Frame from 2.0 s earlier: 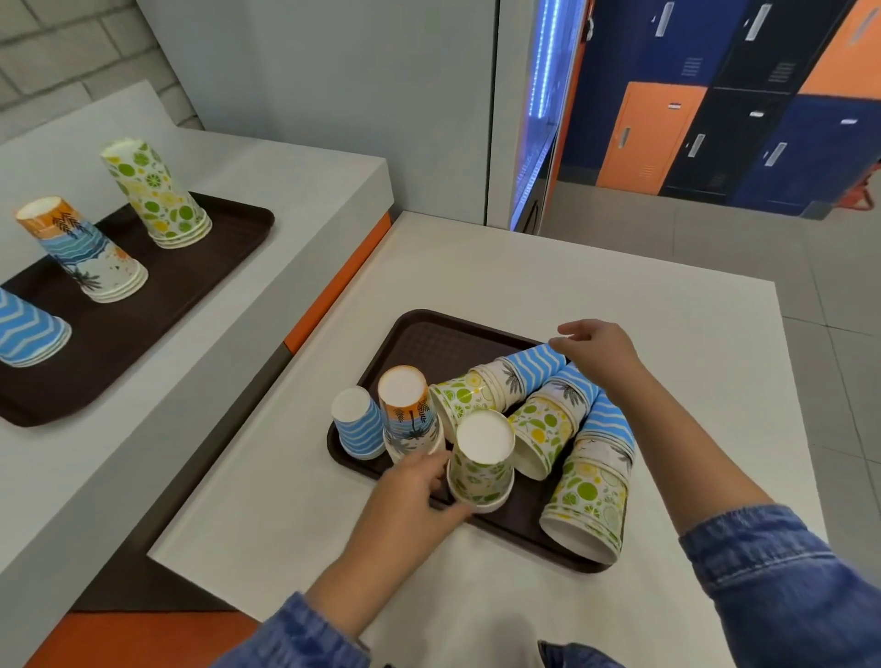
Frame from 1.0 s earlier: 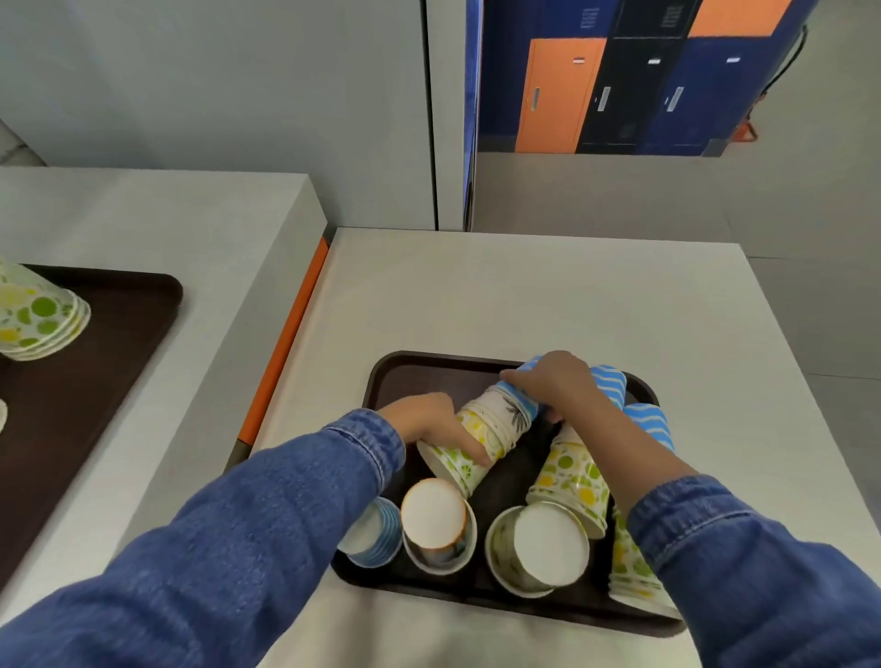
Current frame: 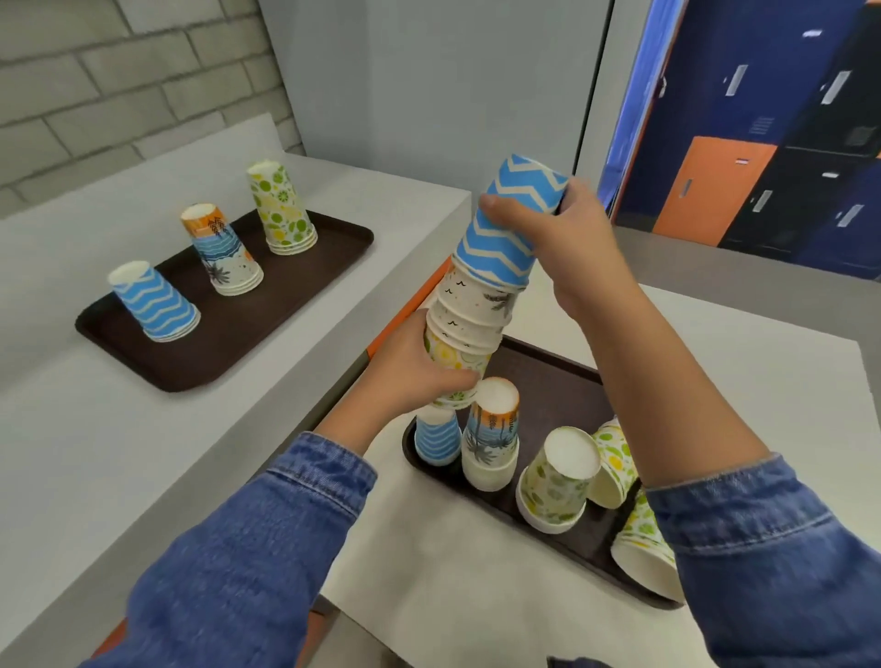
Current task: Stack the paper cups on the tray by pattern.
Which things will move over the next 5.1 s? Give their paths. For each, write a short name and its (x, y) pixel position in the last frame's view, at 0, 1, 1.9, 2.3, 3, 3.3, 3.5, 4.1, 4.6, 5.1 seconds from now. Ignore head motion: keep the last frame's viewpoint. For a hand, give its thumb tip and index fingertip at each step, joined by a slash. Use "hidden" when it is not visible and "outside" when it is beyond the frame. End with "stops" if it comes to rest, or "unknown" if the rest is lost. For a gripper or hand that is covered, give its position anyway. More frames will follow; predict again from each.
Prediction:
blue zigzag paper cups: (511, 223) (416, 365) (435, 434) stops
beach pattern paper cups: (472, 306) (343, 282) (391, 276) (436, 266) (474, 406) (487, 413) stops
green citrus paper cups: (454, 364) (339, 362) (372, 354) (394, 347) (395, 330) (399, 326) (420, 307) (587, 408) (559, 466) (560, 475)
left hand: (477, 375)/(463, 338) (357, 364)/(334, 325) (386, 364)/(375, 312) (396, 380)/(383, 328) (403, 374)/(379, 327) (411, 368)/(388, 324) (433, 353)/(412, 301) (482, 346)/(467, 294) (500, 374)/(492, 339) (696, 387)/(663, 386)
right hand: (481, 205)/(512, 185) (390, 366)/(422, 317) (369, 259)/(411, 239) (437, 236)/(465, 229) (445, 410)/(495, 368) (438, 403)/(537, 340) (450, 316)/(526, 250) (557, 406)/(607, 362) (527, 496)/(570, 428) (710, 428)/(736, 426)

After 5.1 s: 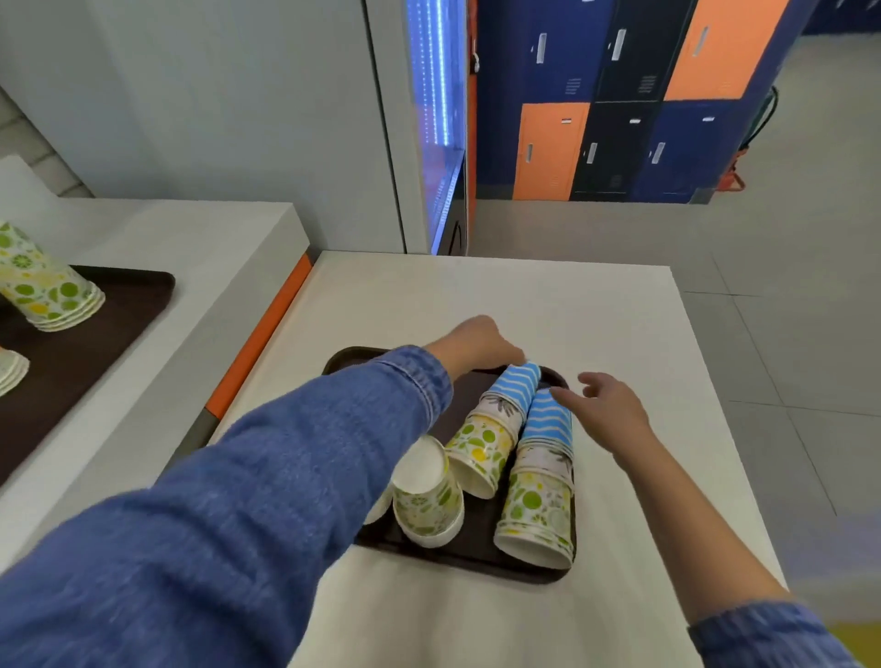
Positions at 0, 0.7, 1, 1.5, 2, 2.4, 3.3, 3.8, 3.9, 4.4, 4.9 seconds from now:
blue zigzag paper cups: (516, 384) (518, 376) (506, 345) (432, 255) (213, 292) (143, 318) (69, 272) outside outside (191, 398) (271, 471)
beach pattern paper cups: (501, 410) (499, 409) (495, 378) (433, 314) (227, 345) (170, 373) (95, 381) (127, 399) (116, 383) (131, 259) (258, 270)
green citrus paper cups: (480, 452) (474, 450) (483, 425) (438, 371) (274, 416) (240, 449) (150, 459) (167, 479) (166, 483) (197, 423) (289, 416)
left hand: (527, 358)/(501, 364) (538, 393)/(503, 386) (528, 355)/(493, 357) (457, 266)/(441, 276) (265, 292)/(286, 312) (212, 308)/(225, 335) (113, 314)/(136, 285) (16, 307)/(32, 241) outside (225, 412)/(199, 375) (304, 496)/(281, 440)
right hand: (551, 391)/(577, 379) (549, 407)/(582, 405) (548, 374)/(571, 374) (420, 367)/(433, 382) (219, 405)/(252, 422) (193, 427)/(210, 447) (136, 468)/(146, 426) (113, 502)/(167, 415) (107, 507)/(168, 417) (158, 438)/(207, 374) (255, 421)/(292, 372)

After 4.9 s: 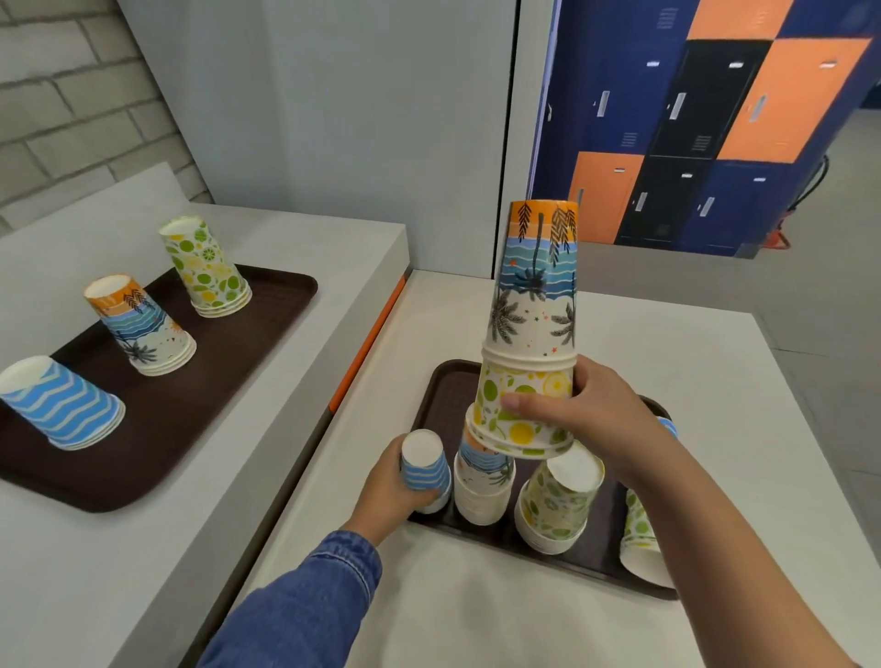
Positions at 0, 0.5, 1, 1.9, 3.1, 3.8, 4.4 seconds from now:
beach pattern paper cups: (535, 281) (528, 295) (504, 251) (498, 436) (496, 449) stops
green citrus paper cups: (526, 406) (533, 414) (550, 385) (571, 446) (562, 500) stops
blue zigzag paper cups: (668, 427) (668, 427) (668, 427) (668, 427) (660, 441) (690, 252) (488, 257)
beach pattern paper cups: (667, 480) (667, 480) (667, 480) (667, 480) (654, 480) (646, 354) (478, 359)
green citrus paper cups: (643, 541) (643, 541) (643, 541) (643, 541) (664, 537) (687, 440) (495, 450)
left hand: (445, 492)/(426, 437) (547, 295)/(512, 258) (531, 246)/(501, 229) (535, 471)/(485, 398) (689, 377)/(678, 363) (730, 248)/(689, 240) (508, 243)/(494, 237)
right hand: (502, 408)/(512, 371) (508, 410)/(521, 371) (531, 422)/(546, 384) (549, 500)/(583, 435) (648, 514)/(675, 538) (668, 442)/(667, 390) (480, 451)/(482, 402)

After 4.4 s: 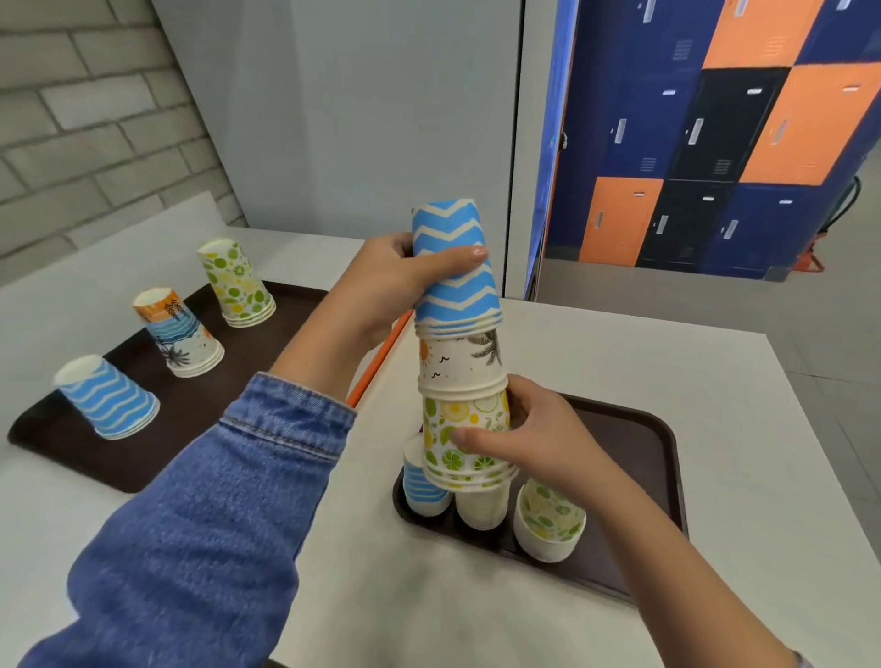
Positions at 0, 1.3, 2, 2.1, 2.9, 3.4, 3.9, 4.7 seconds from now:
blue zigzag paper cups: (454, 266) (419, 455) (453, 464) (453, 464) (453, 464) (453, 464) (453, 464) (357, 428)
beach pattern paper cups: (461, 361) (484, 292) (530, 304) (535, 294) (489, 397) (490, 433) (513, 439) (500, 428)
green citrus paper cups: (468, 439) (471, 407) (543, 428) (552, 422) (620, 357) (564, 468) (599, 465) (589, 459)
left hand: (481, 256)/(472, 251) (438, 486)/(396, 421) (561, 319)/(542, 294) (562, 307)/(545, 286) (516, 428)/(482, 375) (519, 472)/(486, 409) (552, 479)/(506, 415) (377, 476)/(377, 465)
right hand: (454, 439)/(463, 400) (481, 412)/(493, 379) (527, 428)/(537, 393) (534, 428)/(545, 393) (591, 396)/(626, 351) (541, 508)/(574, 450) (574, 512)/(607, 446) (393, 470)/(451, 414)

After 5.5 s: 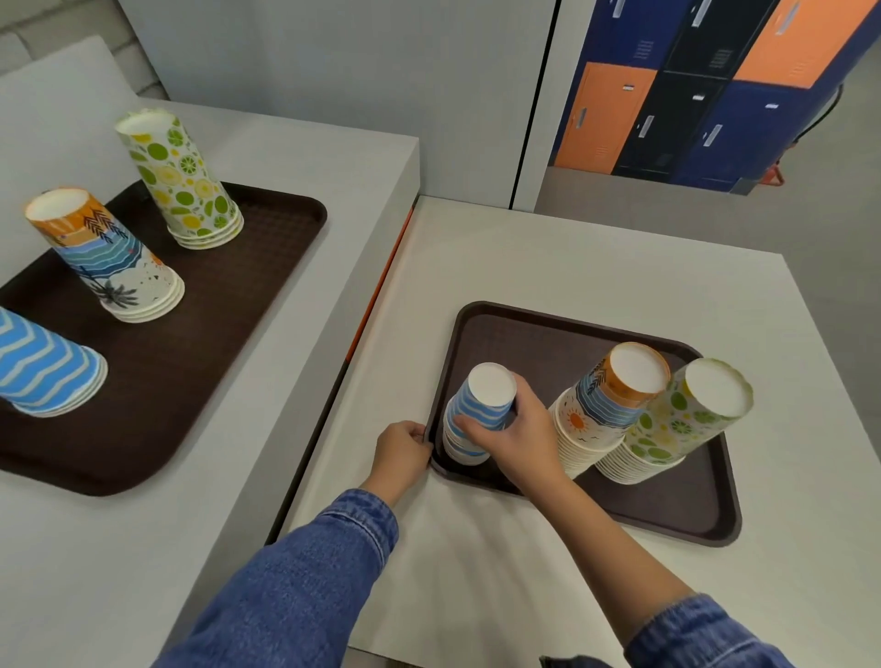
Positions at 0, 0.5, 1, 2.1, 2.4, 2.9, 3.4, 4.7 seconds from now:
blue zigzag paper cups: (482, 404) (504, 369) (523, 335) (142, 139) outside outside stops
beach pattern paper cups: (611, 395) (611, 395) (611, 395) (611, 395) (611, 395) (611, 395) (611, 395) (548, 357)
blue zigzag paper cups: (464, 449) (471, 436) (482, 420) outside outside (51, 373) stops
left hand: (426, 448)/(428, 439) (473, 457)/(459, 398) (510, 441)/(487, 398) outside (2, 313)/outside (6, 390)/outside outside (431, 424)/(436, 412)
right hand: (457, 420)/(485, 373) (468, 382)/(502, 332) (484, 342)/(525, 300) (104, 118)/(144, 95) outside outside (78, 276)/(97, 203) (531, 370)/(568, 314)

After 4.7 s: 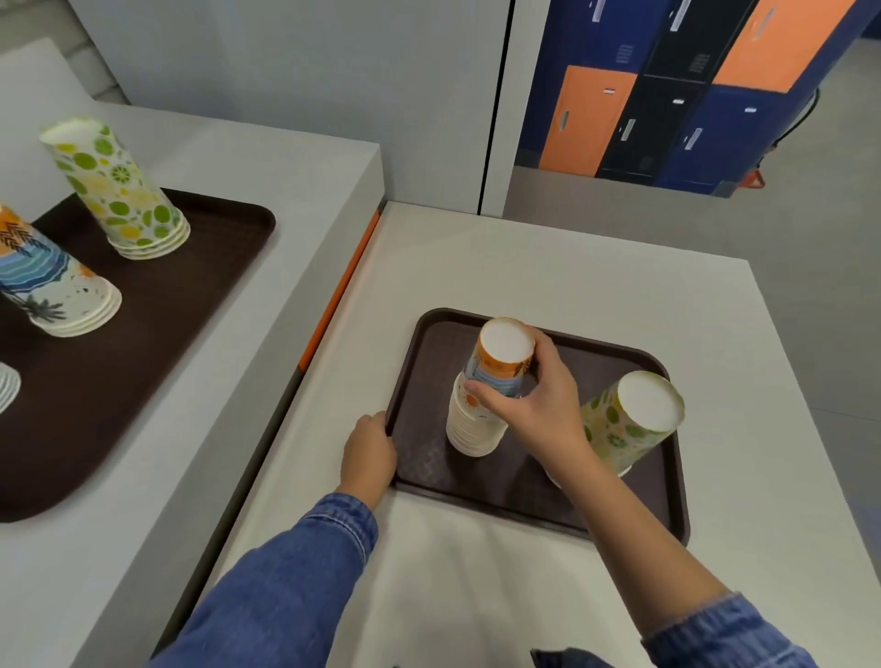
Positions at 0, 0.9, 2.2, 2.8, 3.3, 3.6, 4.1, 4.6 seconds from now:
beach pattern paper cups: hidden (482, 401) (477, 346) (428, 288) outside outside outside outside
beach pattern paper cups: (496, 369) (527, 307) (580, 246) (578, 212) (385, 147) (235, 130) (51, 54) outside
left hand: (382, 437)/(389, 424) (457, 429)/(431, 353) (516, 361)/(475, 310) (465, 285)/(422, 253) (36, 38)/outside outside (35, 217)/outside (76, 261)/outside
right hand: (465, 385)/(503, 327) (513, 305)/(559, 256) (606, 228)/(647, 194) (633, 176)/(669, 160) (371, 82)/(397, 75) (137, 48)/(181, 47) outside outside

